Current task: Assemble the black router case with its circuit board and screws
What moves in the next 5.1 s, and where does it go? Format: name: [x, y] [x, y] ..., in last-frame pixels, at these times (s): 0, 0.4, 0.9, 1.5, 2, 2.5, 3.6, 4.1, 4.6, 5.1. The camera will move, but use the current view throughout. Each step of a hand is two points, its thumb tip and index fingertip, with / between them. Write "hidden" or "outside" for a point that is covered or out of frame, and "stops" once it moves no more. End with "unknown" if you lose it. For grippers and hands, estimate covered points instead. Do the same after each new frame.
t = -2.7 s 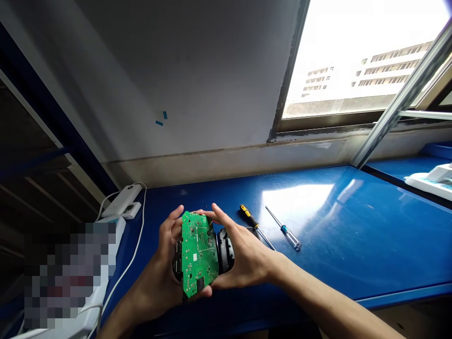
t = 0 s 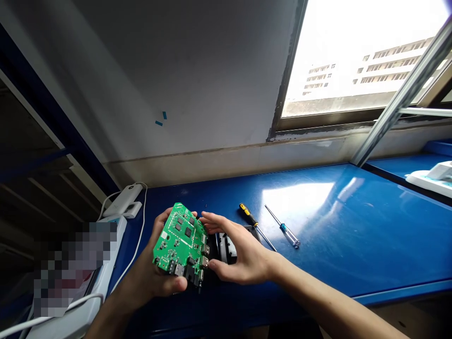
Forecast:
green circuit board: [182, 244] [184, 244] [189, 243] [194, 241] [192, 257] [193, 260] [195, 259] [195, 260] [194, 262] [194, 264]
black router case shell: hidden hidden hidden [191, 277] [186, 269] stops
right hand: [209, 269]/[202, 213] [207, 281]/[201, 215] [212, 271]/[202, 213] [220, 250]/[205, 209] [224, 259]/[195, 226] [216, 265]/[195, 235] [208, 270]/[202, 240] [207, 271]/[202, 242] [209, 264]/[202, 243] [208, 264]/[203, 248]

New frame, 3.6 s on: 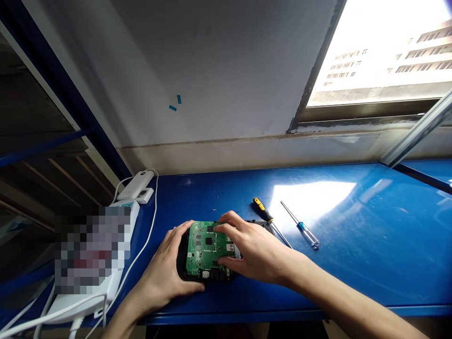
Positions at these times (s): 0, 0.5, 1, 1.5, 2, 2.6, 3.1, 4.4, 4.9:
black router cover with metal plate and label: [247, 240] [247, 240] [247, 240] [247, 240] [247, 240] [247, 240] [247, 240] [215, 261] [210, 254]
left hand: [198, 279]/[191, 223] [197, 282]/[191, 226] [197, 285]/[187, 236] [196, 285]/[189, 223] [200, 297]/[193, 231] [201, 293]/[195, 253] [200, 287]/[195, 254] [213, 292]/[202, 221] [204, 280]/[197, 215]
right hand: [222, 262]/[216, 232] [221, 263]/[216, 233] [222, 256]/[216, 234] [222, 256]/[216, 239] [221, 255]/[213, 230] [222, 252]/[214, 237] [246, 240]/[239, 205] [231, 289]/[212, 219] [233, 293]/[219, 215]

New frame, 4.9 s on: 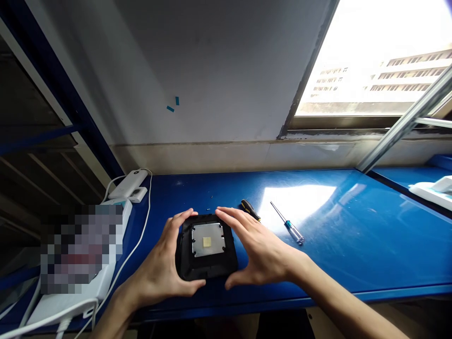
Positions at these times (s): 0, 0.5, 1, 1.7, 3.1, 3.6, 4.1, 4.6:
left hand: [199, 275]/[193, 213] [196, 276]/[194, 218] [197, 272]/[201, 219] [209, 275]/[209, 213] [187, 283]/[174, 218] [188, 279]/[182, 223] [186, 278]/[181, 222] [186, 272]/[185, 223]
right hand: [226, 286]/[215, 213] [231, 282]/[224, 208] [232, 286]/[232, 209] [217, 307]/[227, 203] [224, 285]/[223, 204] [220, 284]/[216, 211] [214, 289]/[214, 212] [212, 291]/[213, 215]

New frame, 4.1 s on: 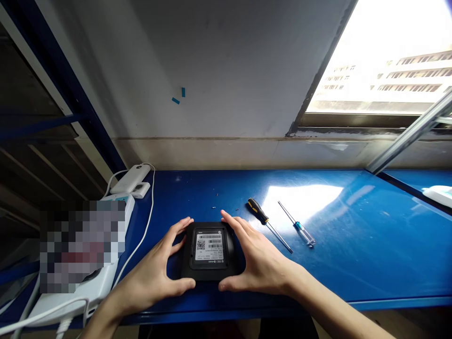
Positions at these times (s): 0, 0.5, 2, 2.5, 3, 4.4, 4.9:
black router cover with metal plate and label: [209, 250] [210, 251] [224, 253] stops
yellow and black screwdriver: [264, 219] [264, 219] [277, 187] [264, 193] [268, 197] [263, 202] [264, 202]
right hand: [222, 292]/[222, 211] [219, 293]/[220, 213] [274, 180]/[275, 167] [269, 182]/[276, 177] [283, 178]/[280, 174] [270, 184]/[270, 178] [268, 183]/[271, 179]

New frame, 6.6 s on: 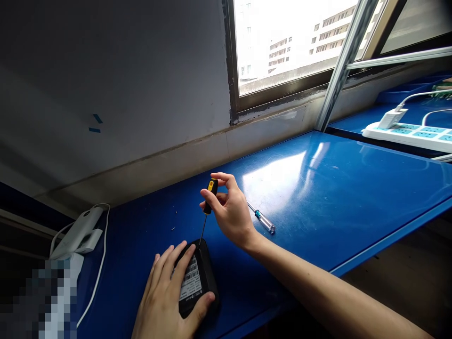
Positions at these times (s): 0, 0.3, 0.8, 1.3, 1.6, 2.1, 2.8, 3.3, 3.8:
yellow and black screwdriver: [208, 209] [207, 204] [189, 213] [204, 204] [204, 213] [200, 222] [197, 222] [192, 205] [194, 205]
small silver screw: [173, 228] [173, 228] [172, 228] [187, 236] [203, 257] [202, 271] hidden hidden hidden
small silver screw: [176, 211] [176, 211] [176, 211] [176, 211] [176, 211] [176, 211] [176, 211] [177, 212] [175, 220]
left hand: [198, 287]/[193, 247] [198, 285]/[189, 248] [191, 294]/[177, 266] [203, 295]/[186, 266] [196, 292]/[183, 268] [195, 291]/[184, 269] [195, 299]/[197, 280] [197, 297]/[197, 277] [153, 298]/[151, 285]
right hand: [203, 189]/[211, 177] [206, 188]/[217, 176] [188, 209]/[207, 197] [204, 188]/[216, 181] [201, 191]/[207, 186] [195, 199]/[200, 192] [194, 199]/[200, 191] [197, 198]/[214, 192] [199, 195]/[213, 186]

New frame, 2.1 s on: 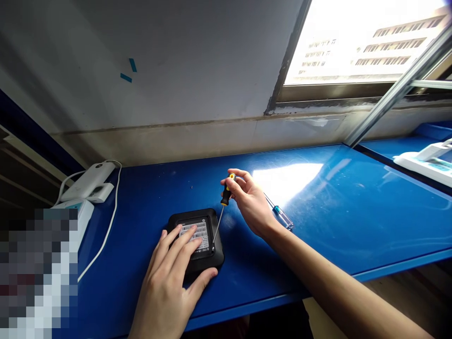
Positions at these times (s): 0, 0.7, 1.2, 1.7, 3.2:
yellow and black screwdriver: [225, 202] [224, 201] [218, 184] [220, 184] [204, 212]
left hand: [209, 263]/[202, 241] [210, 271]/[214, 254] [211, 269]/[213, 252] [171, 260]/[169, 248] [177, 261]/[175, 251]
right hand: [227, 178]/[228, 173] [228, 177]/[231, 171] [227, 178]/[242, 177] [230, 175]/[242, 171] [210, 194]/[218, 173]

